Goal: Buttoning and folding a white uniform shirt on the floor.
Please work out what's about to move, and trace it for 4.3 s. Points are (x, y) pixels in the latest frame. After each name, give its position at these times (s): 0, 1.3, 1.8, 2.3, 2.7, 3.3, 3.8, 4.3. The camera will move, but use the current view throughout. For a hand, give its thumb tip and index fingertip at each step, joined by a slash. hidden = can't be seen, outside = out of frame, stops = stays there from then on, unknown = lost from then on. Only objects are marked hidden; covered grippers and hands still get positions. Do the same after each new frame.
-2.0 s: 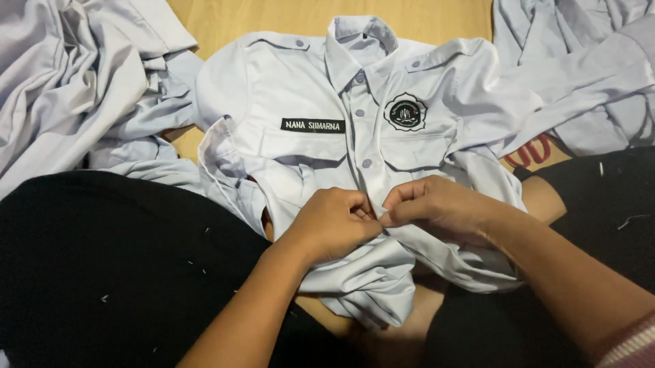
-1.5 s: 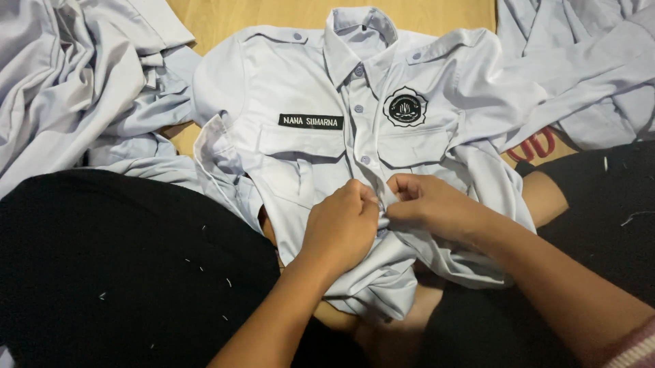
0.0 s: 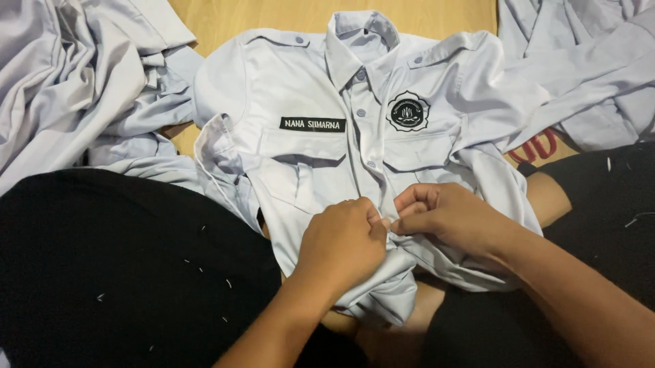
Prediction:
left hand: (378, 221)/(374, 231) (385, 204)/(371, 237) (365, 207)/(371, 227) (371, 199)/(371, 216) (363, 198)/(368, 223) (372, 197)/(369, 213) (368, 198)/(364, 217) (380, 199)/(371, 213)
right hand: (392, 233)/(390, 217) (387, 227)/(394, 207) (385, 222)/(388, 216) (383, 216)/(387, 212) (382, 220)/(390, 219) (388, 202)/(385, 206) (386, 213)/(391, 212) (388, 196)/(393, 209)

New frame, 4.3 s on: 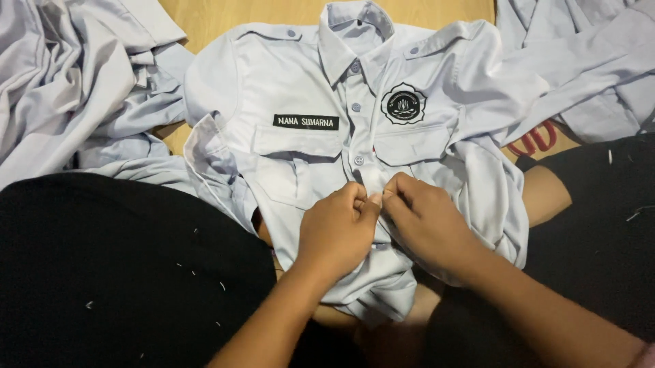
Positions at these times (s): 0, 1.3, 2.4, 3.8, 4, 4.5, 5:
left hand: (376, 197)/(368, 211) (379, 203)/(368, 216) (370, 204)/(374, 206) (366, 207)/(369, 209) (364, 199)/(371, 209) (371, 200)/(373, 209) (393, 223)/(381, 209)
right hand: (385, 193)/(390, 205) (374, 196)/(386, 216) (379, 189)/(383, 213) (381, 210)/(382, 211) (376, 210)/(383, 216) (384, 199)/(387, 213) (415, 169)/(413, 171)

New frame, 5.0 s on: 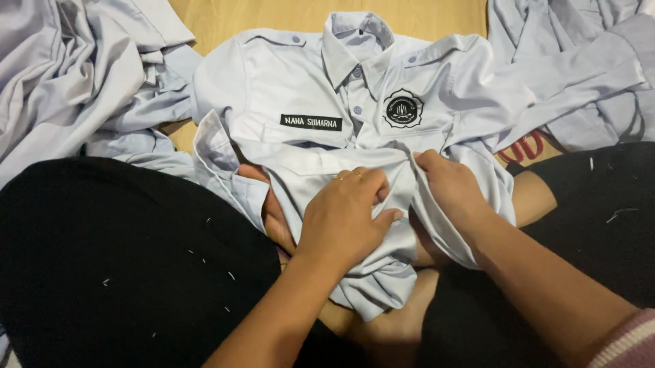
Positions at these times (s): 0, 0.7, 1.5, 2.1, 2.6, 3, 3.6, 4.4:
left hand: (391, 215)/(380, 202) (382, 207)/(365, 210) (350, 156)/(343, 156) (367, 167)/(358, 155) (385, 191)/(381, 183) (402, 233)/(394, 232) (357, 260)/(354, 254) (373, 180)/(368, 179)
right hand: (411, 168)/(408, 171) (376, 155)/(375, 155) (419, 160)/(410, 159) (418, 176)/(397, 147) (394, 212)/(402, 184) (405, 269)/(421, 252) (392, 248)/(434, 253) (380, 186)/(387, 194)

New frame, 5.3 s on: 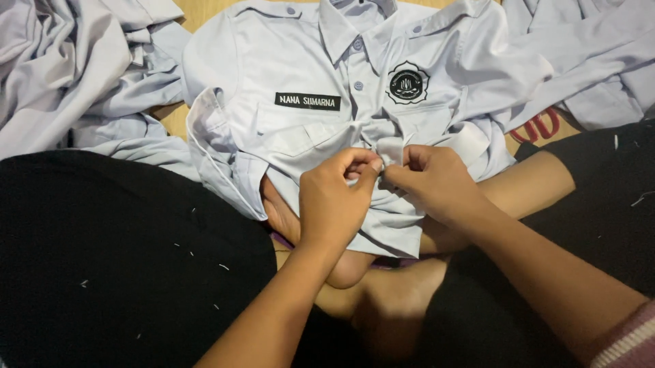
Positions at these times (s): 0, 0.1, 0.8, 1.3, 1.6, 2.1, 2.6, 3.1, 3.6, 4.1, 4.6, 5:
left hand: (376, 164)/(377, 160) (381, 169)/(382, 165) (370, 166)/(373, 160) (372, 163)/(375, 159) (371, 162)/(374, 159) (377, 163)/(372, 164) (363, 161)/(348, 152) (361, 161)/(348, 152) (359, 172)/(340, 157) (369, 160)/(361, 178) (367, 161)/(358, 176) (365, 163)/(356, 175)
right hand: (385, 175)/(395, 181) (385, 175)/(391, 180) (384, 175)/(388, 171) (382, 172)/(385, 167) (388, 168)/(384, 164) (376, 171)/(381, 174) (375, 180)/(380, 177) (372, 176)/(376, 171) (373, 178)/(375, 173) (379, 172)/(380, 167) stops

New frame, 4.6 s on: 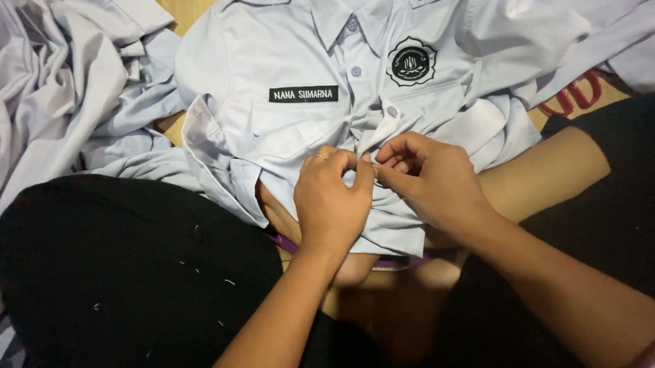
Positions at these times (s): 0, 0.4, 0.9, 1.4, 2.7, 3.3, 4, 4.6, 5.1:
left hand: (366, 158)/(358, 174) (364, 161)/(356, 173) (369, 159)/(365, 170) (370, 163)/(367, 175) (379, 163)/(366, 172) (375, 165)/(367, 174) (376, 166)/(364, 176) (378, 169)/(365, 178) (374, 154)/(367, 149)
right hand: (379, 172)/(381, 162) (380, 172)/(383, 166) (386, 171)/(388, 167) (378, 174)/(392, 182) (382, 166)/(389, 166) (384, 168)/(389, 169) (382, 165)/(381, 171) (392, 169)/(384, 178) (385, 154)/(380, 160)

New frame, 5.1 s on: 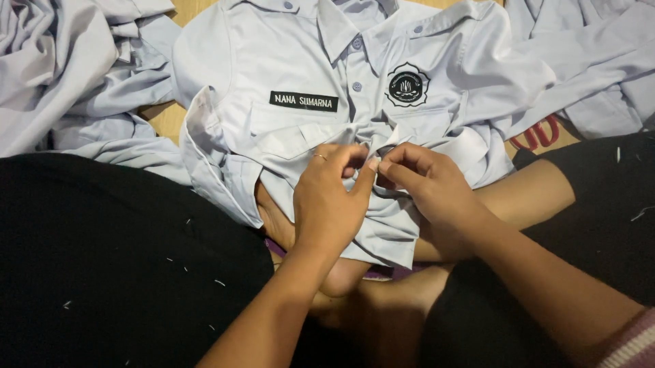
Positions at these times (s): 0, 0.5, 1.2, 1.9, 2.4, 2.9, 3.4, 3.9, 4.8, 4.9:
left hand: (373, 163)/(366, 158) (372, 158)/(358, 169) (390, 159)/(367, 172) (377, 181)/(363, 165) (383, 185)/(367, 159) (399, 176)/(361, 152) (355, 149)/(333, 135) (367, 149)/(357, 155) (360, 159)/(352, 160) (343, 152)/(339, 151)
right hand: (381, 166)/(374, 170) (375, 167)/(370, 162) (381, 159)/(382, 162) (374, 172)/(380, 177) (378, 163)/(381, 173) (389, 156)/(389, 159) (371, 181)/(388, 142) (375, 183)/(382, 155) (399, 148)/(399, 157) (395, 158)/(400, 158)

